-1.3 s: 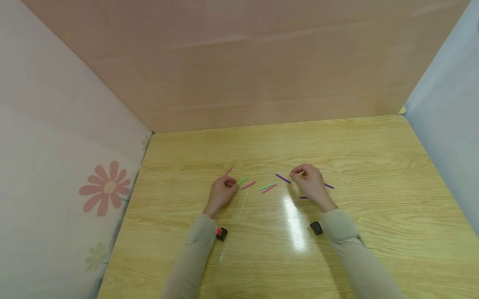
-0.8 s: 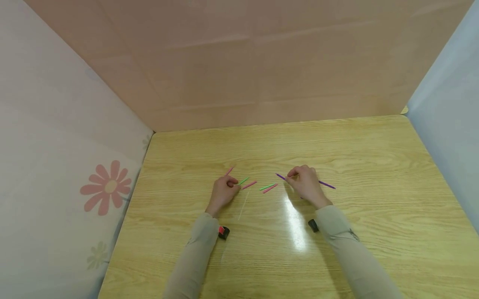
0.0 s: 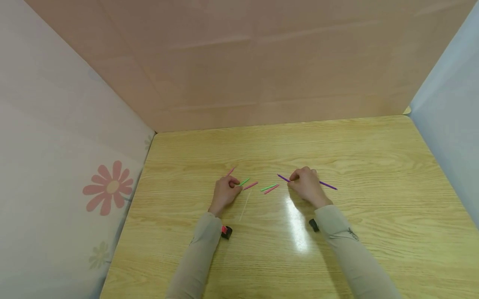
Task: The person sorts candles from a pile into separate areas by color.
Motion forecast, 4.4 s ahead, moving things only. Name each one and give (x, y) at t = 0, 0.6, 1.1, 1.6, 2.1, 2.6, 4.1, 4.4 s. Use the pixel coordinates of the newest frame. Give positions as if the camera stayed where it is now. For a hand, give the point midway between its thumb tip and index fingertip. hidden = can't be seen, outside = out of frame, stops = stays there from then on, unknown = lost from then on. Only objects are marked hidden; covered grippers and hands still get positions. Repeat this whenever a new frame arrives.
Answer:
purple candle: (284, 178) (283, 178) (284, 178) (284, 178) (285, 178) (286, 174) (295, 149) (294, 147)
right hand: (294, 183) (296, 185) (295, 185) (295, 186) (296, 186) (297, 181) (306, 156) (305, 151)

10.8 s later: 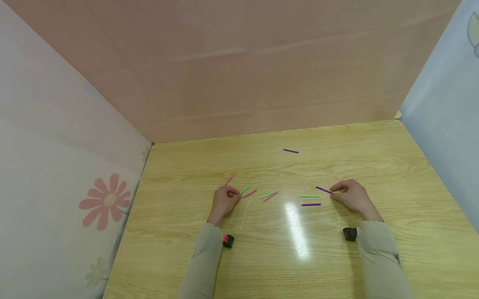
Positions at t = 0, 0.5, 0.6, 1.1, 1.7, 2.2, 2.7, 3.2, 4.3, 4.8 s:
purple candle: (325, 190) (324, 190) (324, 190) (324, 190) (324, 190) (323, 190) (324, 190) (321, 185) (306, 161) (300, 158)
right hand: (337, 196) (337, 196) (336, 196) (336, 198) (337, 199) (336, 200) (337, 200) (333, 194) (315, 169) (309, 166)

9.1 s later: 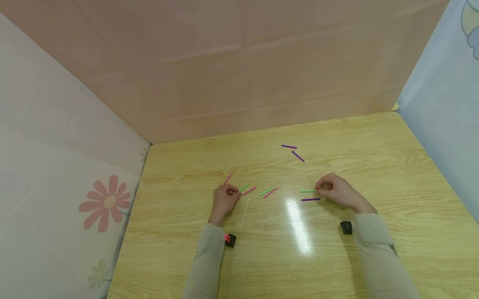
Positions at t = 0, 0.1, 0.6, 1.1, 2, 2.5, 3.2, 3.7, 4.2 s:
right hand: (322, 193) (323, 194) (322, 200) (322, 201) stops

